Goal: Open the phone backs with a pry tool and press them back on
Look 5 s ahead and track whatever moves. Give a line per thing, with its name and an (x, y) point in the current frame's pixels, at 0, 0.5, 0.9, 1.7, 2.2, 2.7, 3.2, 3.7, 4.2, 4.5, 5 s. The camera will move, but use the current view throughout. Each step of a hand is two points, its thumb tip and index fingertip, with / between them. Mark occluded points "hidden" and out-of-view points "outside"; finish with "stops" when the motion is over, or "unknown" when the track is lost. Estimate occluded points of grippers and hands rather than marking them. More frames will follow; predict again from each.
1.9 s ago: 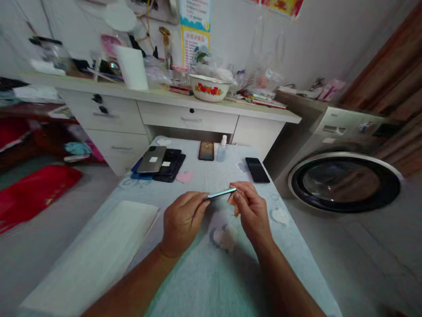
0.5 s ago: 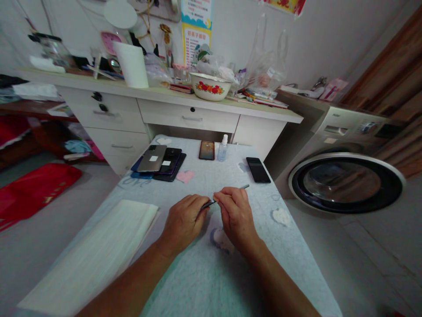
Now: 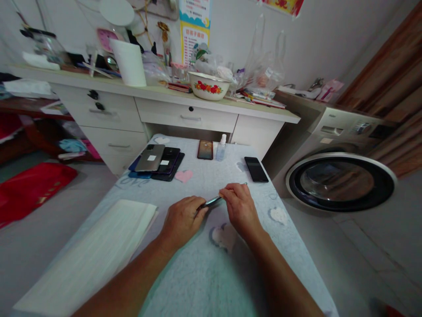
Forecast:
right hand: (224, 196)/(217, 193) (233, 186)/(228, 189) (208, 199)/(201, 198) (243, 184)/(236, 183) (213, 197)/(205, 193) (218, 195)/(211, 192) (243, 185)/(236, 182) (229, 191)/(221, 187) (206, 200)/(197, 196) (203, 201)/(195, 198) (222, 193)/(214, 189)

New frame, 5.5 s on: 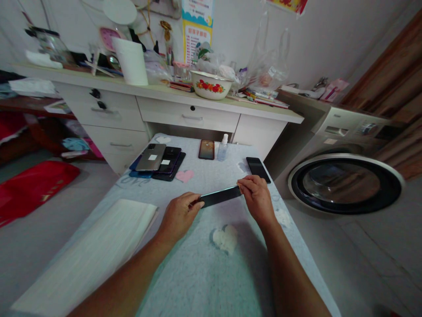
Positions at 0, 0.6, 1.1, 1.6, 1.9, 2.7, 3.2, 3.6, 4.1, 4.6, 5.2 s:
left hand: (203, 203)/(204, 207) (202, 203)/(202, 208) (202, 204)/(201, 209) (202, 203)/(200, 210) (202, 203)/(202, 207) (203, 203)/(201, 208) (201, 202)/(204, 203) (199, 200)/(201, 198) stops
right hand: (241, 184)/(237, 182) (247, 184)/(244, 181) (245, 191)/(241, 193) (245, 189)/(242, 186) (245, 192)/(240, 194) (245, 191)/(240, 191) (246, 187)/(243, 183) (244, 186)/(241, 183) (243, 191)/(238, 193) (243, 188)/(240, 185) (243, 187)/(240, 183)

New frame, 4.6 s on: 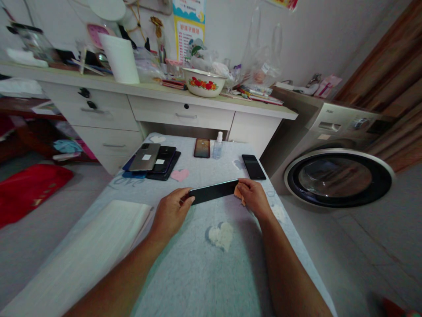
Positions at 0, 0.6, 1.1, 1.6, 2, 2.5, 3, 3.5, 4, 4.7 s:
right hand: (238, 185)/(235, 182) (238, 184)/(236, 180) (237, 187)/(233, 183) (238, 187)/(233, 186) (238, 182)/(236, 178) (237, 189)/(233, 191) (238, 185)/(236, 181) (237, 190)/(232, 189) (241, 182)/(237, 177) (243, 180)/(239, 175)

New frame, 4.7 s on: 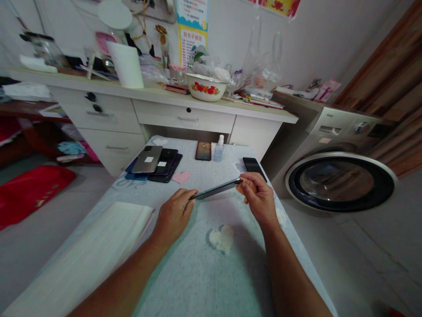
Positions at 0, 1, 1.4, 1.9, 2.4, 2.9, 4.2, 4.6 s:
teal-backed smartphone: (214, 189) (211, 193) (211, 194) (208, 192) stops
small orange cloth: (241, 188) (233, 193) (224, 199) hidden hidden hidden hidden hidden
left hand: (194, 200)/(200, 193) (197, 201)/(203, 195) (205, 206)/(209, 197) (203, 206)/(208, 196) (202, 204)/(206, 196) (200, 204)/(205, 195) (200, 202)/(205, 194) (198, 201)/(203, 193)
right hand: (244, 183)/(240, 177) (235, 190)/(229, 184) (228, 198)/(219, 191) (222, 203)/(210, 193) (226, 198)/(217, 188) (228, 197)/(218, 187) stops

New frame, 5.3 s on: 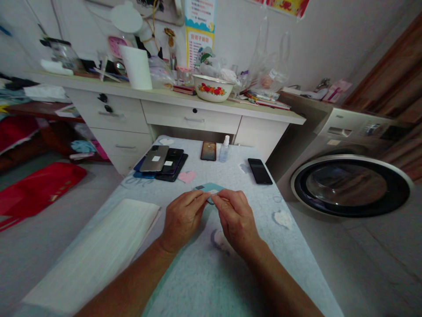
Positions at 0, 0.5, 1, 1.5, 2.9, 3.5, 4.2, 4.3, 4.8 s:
teal-backed smartphone: (210, 191) (211, 191) (213, 192) (214, 192) (218, 195) (223, 201) stops
left hand: (206, 202)/(211, 195) (204, 201)/(209, 194) (201, 199)/(206, 192) (200, 198)/(205, 191) (205, 203)/(202, 193) (213, 216)/(218, 209) (211, 215)/(213, 216) (212, 215)/(215, 215) (211, 216)/(216, 215)
right hand: (219, 206)/(208, 195) (229, 199)/(220, 191) (233, 196)/(227, 187) (231, 196)/(227, 187) (232, 196)/(228, 192) (233, 201)/(223, 199) (218, 209)/(208, 209) (223, 205)/(212, 204) (240, 185)/(234, 183)

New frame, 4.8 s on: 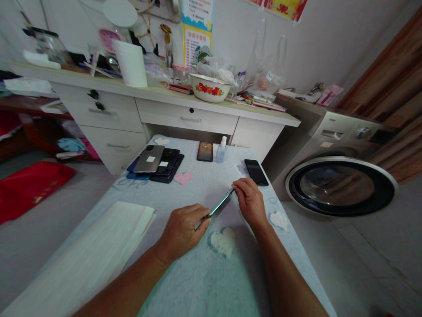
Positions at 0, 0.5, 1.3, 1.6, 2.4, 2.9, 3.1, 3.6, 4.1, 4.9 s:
small orange cloth: hidden hidden (233, 191) (238, 188) (221, 191) (213, 208) (209, 215) (211, 211) hidden hidden
left hand: (208, 218)/(213, 217) (207, 216)/(211, 216) (207, 216)/(209, 217) (205, 217)/(209, 217) (208, 227)/(209, 208) (206, 230)/(209, 209) (207, 229)/(209, 211) (207, 230)/(208, 215) (208, 230)/(207, 215) (206, 229)/(205, 209)
right hand: (237, 187)/(231, 184) (220, 206)/(211, 202) (236, 188)/(229, 184) (243, 183)/(238, 180) (222, 192)/(218, 191) (217, 210)/(210, 210) (215, 215)/(207, 218) (213, 211)/(208, 213) (217, 184)/(215, 185) (213, 218)/(206, 219)

